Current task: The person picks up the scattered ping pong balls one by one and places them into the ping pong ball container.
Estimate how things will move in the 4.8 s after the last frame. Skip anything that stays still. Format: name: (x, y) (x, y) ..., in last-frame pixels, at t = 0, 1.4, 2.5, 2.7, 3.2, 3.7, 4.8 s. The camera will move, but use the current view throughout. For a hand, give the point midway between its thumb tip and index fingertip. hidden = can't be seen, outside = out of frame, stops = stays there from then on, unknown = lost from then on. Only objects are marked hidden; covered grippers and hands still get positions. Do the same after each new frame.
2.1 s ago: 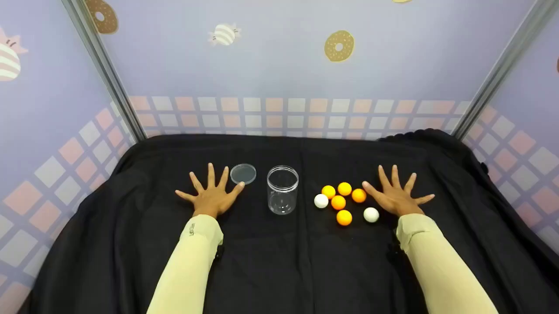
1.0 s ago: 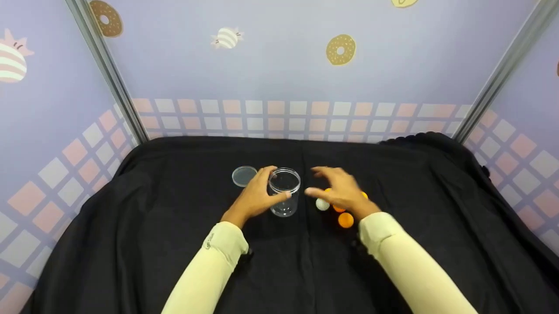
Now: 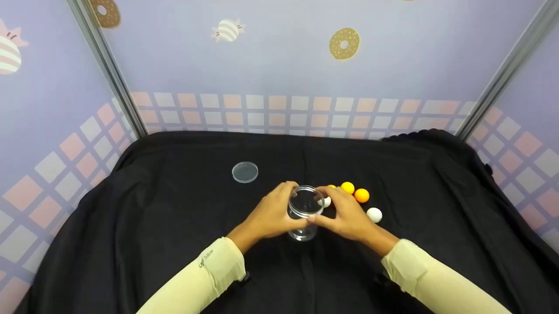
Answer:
white ping pong ball: (374, 215) (374, 215) (374, 215) (375, 214) (361, 206) (334, 200) (309, 205)
right hand: (308, 201) (357, 200) (368, 212) (368, 211) (354, 204) (328, 198) (305, 203)

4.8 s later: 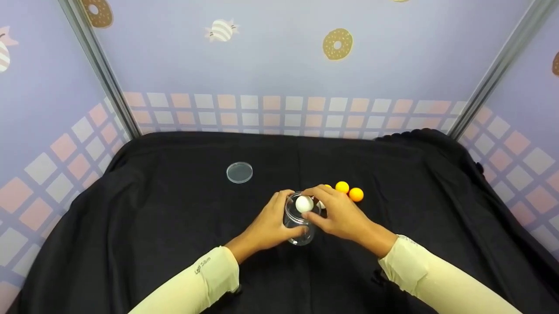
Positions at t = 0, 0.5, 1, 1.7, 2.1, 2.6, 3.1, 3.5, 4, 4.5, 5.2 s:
white ping pong ball: (304, 204) (305, 205) (305, 204) (305, 203) (305, 204) (306, 204) (300, 220) (300, 229) stops
right hand: (300, 202) (300, 203) (300, 203) (300, 203) (300, 203) (301, 203) (302, 202) (308, 197) (330, 197) (333, 208) (335, 214)

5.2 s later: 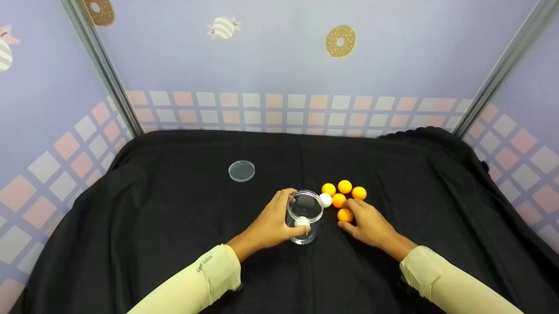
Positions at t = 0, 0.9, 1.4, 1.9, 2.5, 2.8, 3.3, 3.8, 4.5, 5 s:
orange ping pong ball: (345, 215) (344, 211) (335, 203) (331, 195) (330, 190) (324, 191) (310, 198) (306, 200) stops
right hand: (338, 213) (335, 209) (327, 199) (322, 192) (322, 188) (315, 189) (302, 196) (296, 199) stops

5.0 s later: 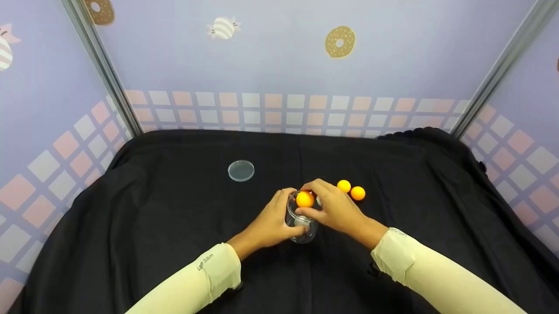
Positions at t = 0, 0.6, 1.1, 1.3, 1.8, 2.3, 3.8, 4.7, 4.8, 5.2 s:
orange ping pong ball: (305, 200) (305, 200) (299, 214) (294, 220) stops
right hand: (296, 199) (296, 199) (297, 198) (297, 198) (306, 184) (340, 162) (349, 185) stops

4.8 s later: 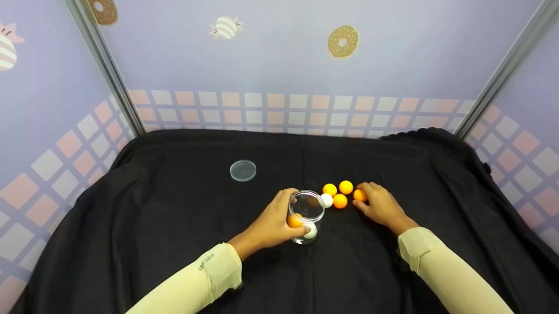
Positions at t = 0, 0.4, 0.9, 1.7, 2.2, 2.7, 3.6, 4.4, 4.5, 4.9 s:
orange ping pong ball: (360, 195) (360, 194) (353, 181) (317, 186) (309, 200) (309, 200) (302, 218) (308, 212) stops
right hand: (351, 192) (352, 190) (345, 177) (309, 183) (300, 199) (300, 199) (300, 198) (300, 199) (300, 198) (314, 183)

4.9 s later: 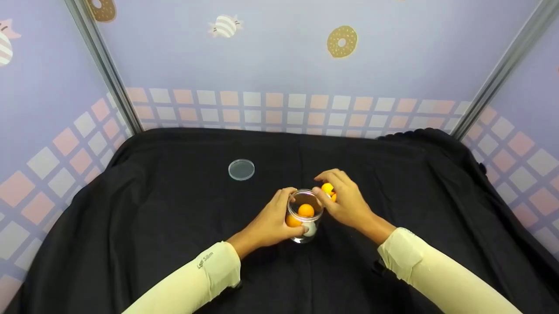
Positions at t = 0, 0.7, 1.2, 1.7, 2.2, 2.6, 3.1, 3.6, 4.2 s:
orange ping pong ball: (335, 198) (335, 198) (335, 198) (338, 200) (340, 200) (340, 195) (336, 185) (326, 185) (310, 200)
right hand: (312, 182) (328, 185) (329, 194) (328, 198) (330, 197) (331, 191) (327, 183) (317, 182) (300, 199)

